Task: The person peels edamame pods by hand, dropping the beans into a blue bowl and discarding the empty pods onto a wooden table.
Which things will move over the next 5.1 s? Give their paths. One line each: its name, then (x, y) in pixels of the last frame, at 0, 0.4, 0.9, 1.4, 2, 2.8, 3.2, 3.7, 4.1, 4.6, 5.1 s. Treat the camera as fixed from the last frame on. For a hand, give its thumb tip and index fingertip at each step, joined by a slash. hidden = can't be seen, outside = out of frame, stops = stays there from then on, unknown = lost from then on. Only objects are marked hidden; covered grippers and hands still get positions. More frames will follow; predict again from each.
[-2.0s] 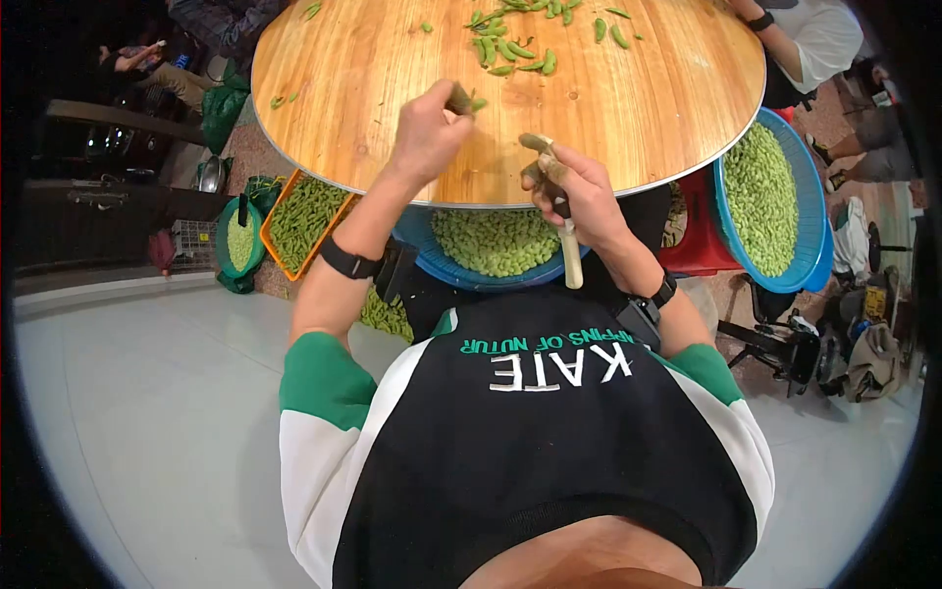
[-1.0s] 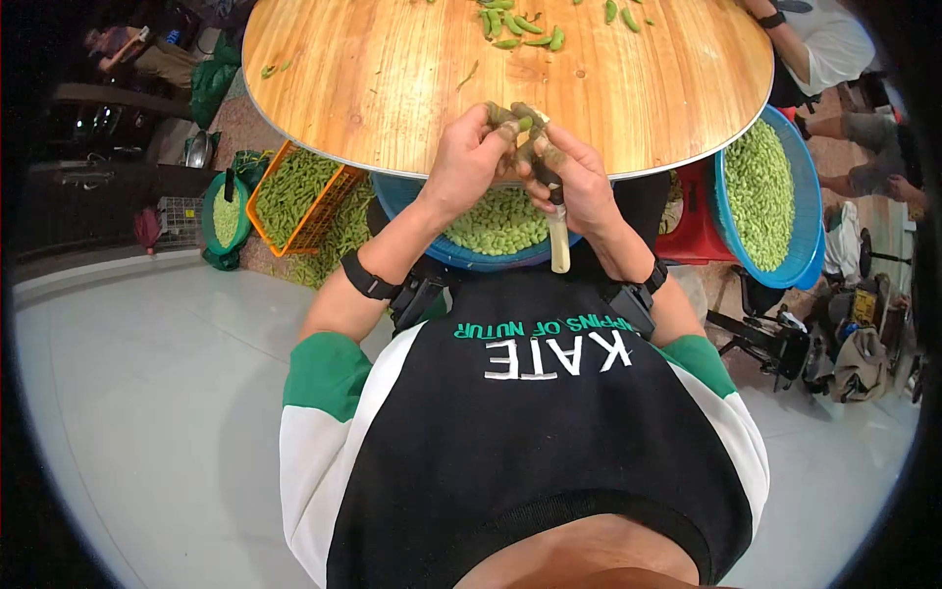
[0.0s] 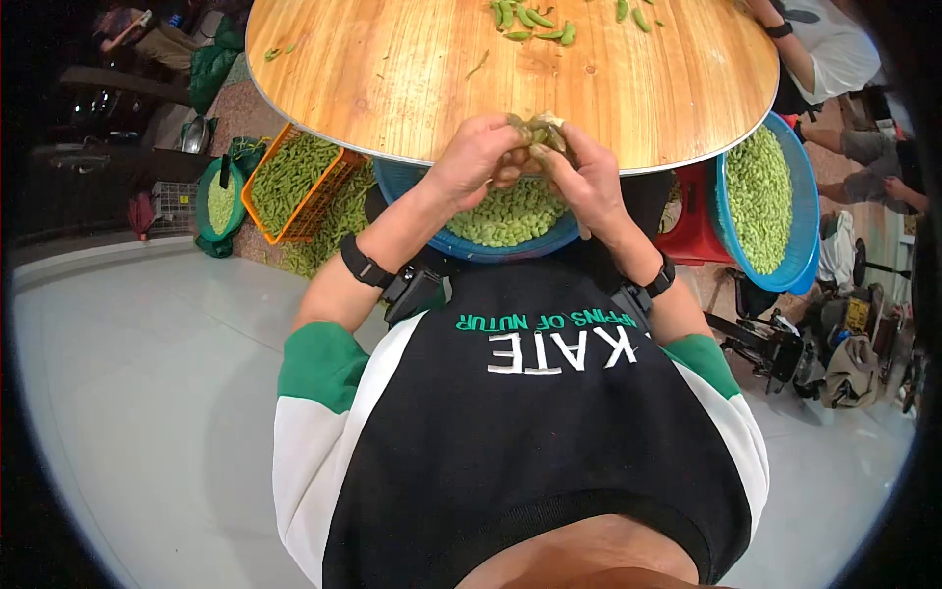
small knife with cream handle: (577, 211) (573, 156) (573, 181) (591, 198) (586, 187) (581, 195) (579, 198) (603, 181) (600, 182) (590, 189) (586, 196)
green edamame pod: (534, 135) (541, 146) (404, 108) (302, 95) stops
green edamame pod: (518, 35) (518, 35) (518, 35) (522, 31) (561, 104) (541, 113) (543, 130) (416, 101) (331, 93) stops
green edamame pod: (549, 35) (549, 35) (549, 35) (549, 35) (549, 35) (549, 35) (549, 35) (549, 35) (554, 31) (573, 98) (553, 109)
left hand: (521, 133)/(521, 143) (527, 142)/(529, 149) (427, 70)/(428, 64) (505, 33)/(509, 34) (557, 108)/(556, 105) (538, 122)/(538, 122) (539, 133)/(543, 136) (406, 71)/(408, 56) (546, 31)/(546, 24) (561, 102)/(564, 102) (545, 115)/(541, 123)
right hand: (537, 159)/(538, 140) (551, 153)/(555, 136) (540, 189)/(545, 178) (579, 132)/(555, 120) (584, 120)/(565, 107) (568, 134)/(543, 115) (557, 155)/(540, 124) (594, 121)/(578, 106) (592, 123)/(577, 106) (587, 126)/(565, 118) (575, 133)/(551, 108)

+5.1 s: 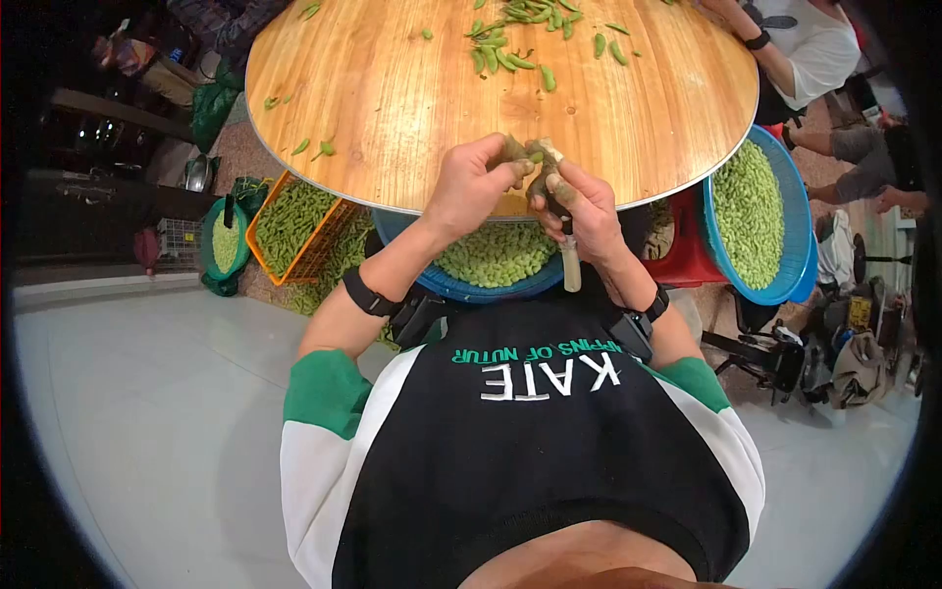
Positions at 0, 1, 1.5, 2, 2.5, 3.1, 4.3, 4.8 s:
small knife with cream handle: (568, 239) (564, 192) (618, 240) (603, 222) (578, 248) (576, 247) (542, 200) (598, 252)
green edamame pod: (533, 158) hidden hidden (329, 181) stops
green edamame pod: (548, 78) (548, 78) (551, 81) (567, 122) (546, 160) (543, 162) (528, 184) (315, 162)
left hand: (525, 164)/(523, 171) (357, 176)/(357, 173) (537, 79)/(552, 72) (566, 127)/(565, 134) (536, 175)/(539, 179) (525, 170)/(542, 171) (515, 207)/(505, 201) (324, 182)/(320, 179)
right hand: (554, 179)/(532, 156) (556, 190)/(552, 178) (526, 258)/(522, 239) (601, 153)/(583, 137) (567, 180)/(544, 171) (565, 173)/(546, 171) (526, 194)/(526, 165) (527, 262)/(509, 238)

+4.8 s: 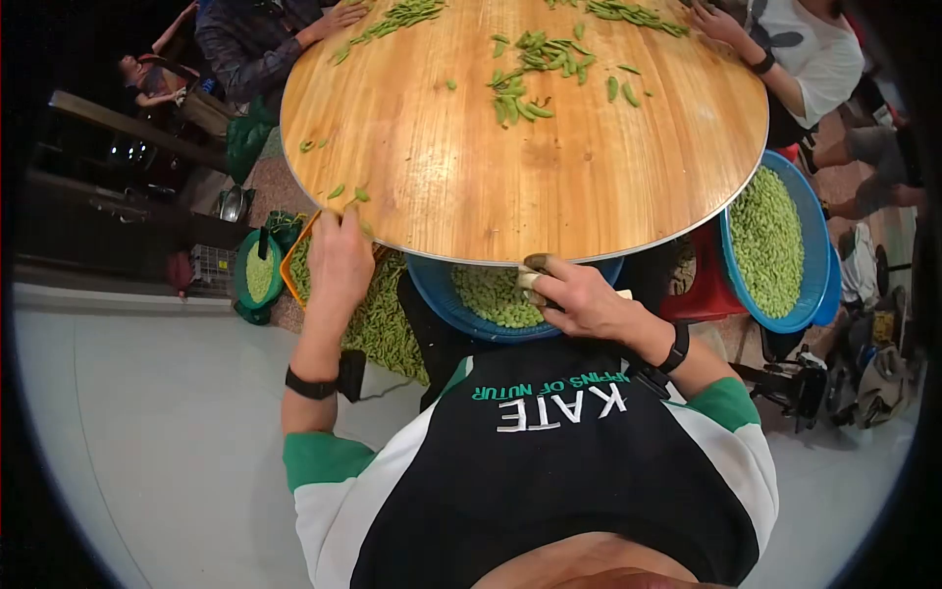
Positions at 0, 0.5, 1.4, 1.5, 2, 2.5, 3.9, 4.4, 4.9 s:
small knife with cream handle: (612, 294) (582, 275) (579, 295) (580, 296) (591, 304) (582, 303) (569, 272) (554, 273) (559, 285)
green edamame pod: (540, 110) (544, 143) (549, 211) (551, 211) (554, 219) (548, 212) (551, 266) (515, 268) hidden
left hand: (360, 230)/(356, 226) (554, 116)/(546, 106) (540, 223)/(541, 227) (538, 225)/(539, 230) (538, 230)/(547, 233) (532, 229)/(535, 234) (523, 278)/(526, 269) (505, 286)/(501, 276) (497, 136)/(492, 128)
right hand: (547, 305)/(530, 284) (564, 277)/(554, 247) (567, 234)/(548, 229) (567, 236)/(546, 225) (578, 234)/(553, 228) (571, 230)/(547, 219) (559, 276)/(562, 260) (536, 280)/(540, 267) (537, 293)/(540, 281)

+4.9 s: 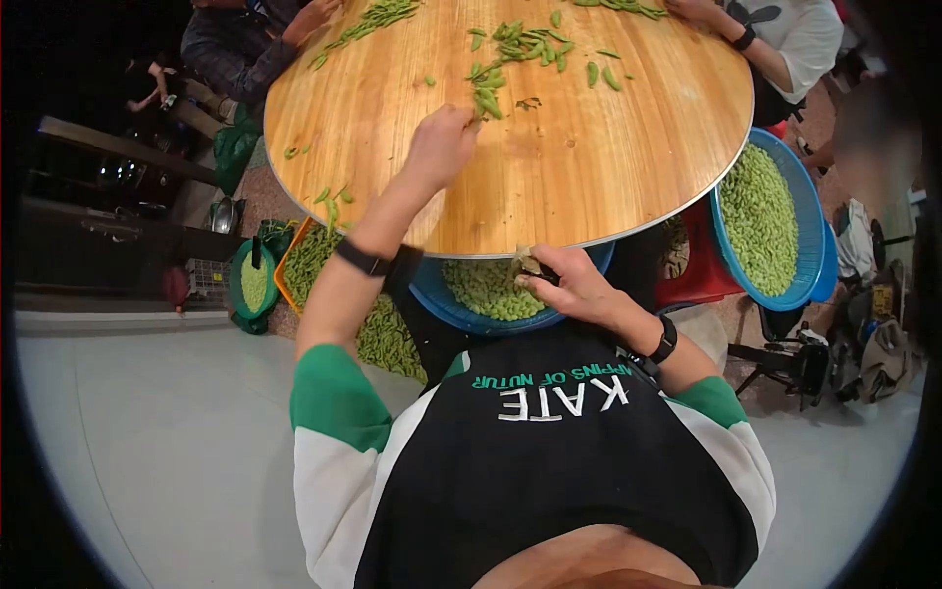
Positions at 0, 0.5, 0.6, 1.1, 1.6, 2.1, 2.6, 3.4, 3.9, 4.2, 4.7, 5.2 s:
small knife with cream handle: (548, 274) (579, 264) (574, 262) (571, 281) (580, 288) (579, 296) (570, 295) (566, 295) (584, 315) (598, 307) (579, 266) (575, 249)
green edamame pod: (480, 113) (514, 133) (537, 164) (537, 196) (537, 210) (533, 215) (520, 212) (527, 223) (531, 251) (544, 245) hidden hidden
left hand: (476, 129)/(472, 121) (513, 145)/(507, 141) (527, 170)/(526, 170) (528, 207)/(528, 202) (519, 211)/(529, 211) (518, 227)/(514, 218) (515, 208)/(520, 218) (520, 221)/(530, 226) (522, 256)/(533, 256) (529, 271)/(537, 263) (390, 200)/(390, 195) (500, 113)/(496, 107)
right hand: (525, 283)/(528, 271) (570, 206)/(549, 187) (567, 197)/(545, 176) (558, 220)/(535, 208) (561, 222)/(534, 204) (561, 226)/(527, 208) (554, 227)/(525, 207) (537, 241)/(525, 241) (548, 270)/(531, 267) (570, 252)/(543, 234) (558, 208)/(536, 198) (564, 188)/(545, 175)

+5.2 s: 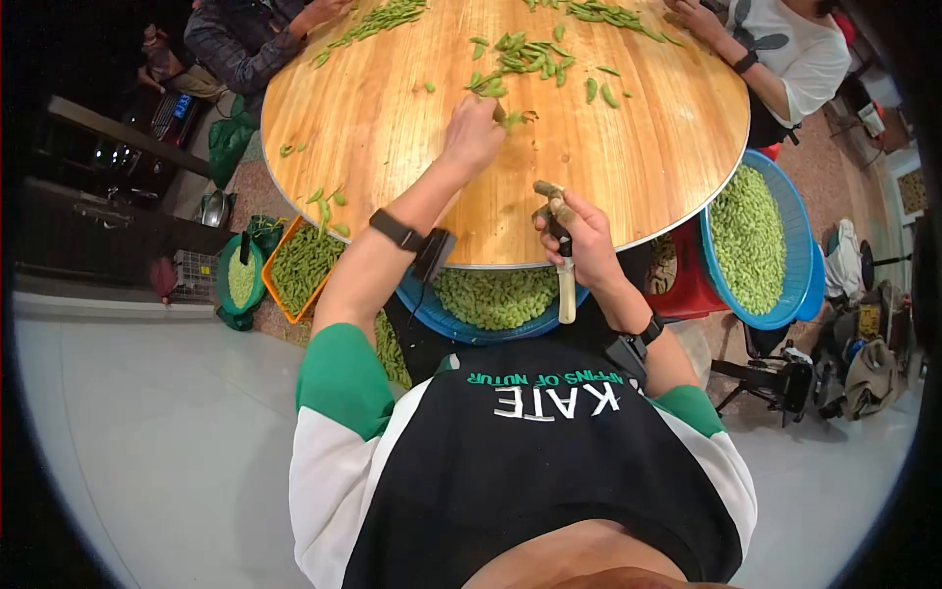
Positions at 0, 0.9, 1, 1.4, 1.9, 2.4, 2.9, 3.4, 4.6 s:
small knife with cream handle: (565, 264) (547, 293) (551, 295) (557, 298) (549, 301) (538, 297) (512, 272) (517, 276) (568, 264)
green edamame pod: (496, 112) (512, 213) (513, 215) (512, 221) (495, 233) (494, 241) (482, 266) (432, 308) hidden
left hand: (497, 124)/(494, 119) (509, 223)/(510, 223) (509, 227)/(512, 221) (514, 236)/(513, 227) (492, 235)/(505, 225) (492, 241)/(502, 255) (487, 278)/(488, 271) (433, 310)/(434, 302) (487, 127)/(485, 119)
right hand: (557, 203)/(539, 189) (532, 230)/(515, 219) (534, 228)/(516, 224) (539, 227)/(525, 226) (525, 240)/(509, 239) (513, 253)/(504, 250) (500, 272)/(490, 243) (507, 285)/(506, 271) (562, 206)/(546, 185)

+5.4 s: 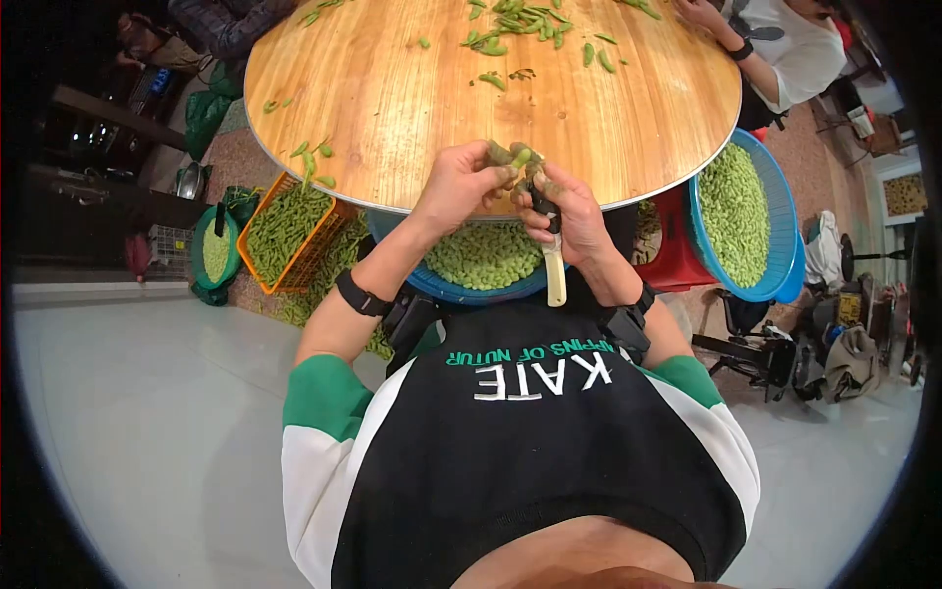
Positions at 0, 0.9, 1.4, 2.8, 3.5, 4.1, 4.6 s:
small knife with cream handle: (552, 243) (561, 242) (554, 243) (534, 224) (565, 214) (566, 215) (559, 232)
green edamame pod: (521, 156) (524, 162) (519, 160) (453, 199) hidden hidden hidden
green edamame pod: (493, 80) (493, 80) (493, 80) (493, 80) (498, 77) (540, 135) (527, 155)
left hand: (509, 170)/(512, 168) (510, 171)/(512, 173) (503, 162)/(507, 178) (444, 213)/(451, 217) (486, 78)/(494, 72) (545, 130)/(543, 136) (527, 148)/(526, 155)
right hand: (542, 177)/(521, 166) (544, 174)/(518, 164) (540, 175)/(516, 153) (512, 228)/(501, 206) (555, 165)/(537, 152) (565, 153)/(548, 151) (553, 169)/(533, 170)

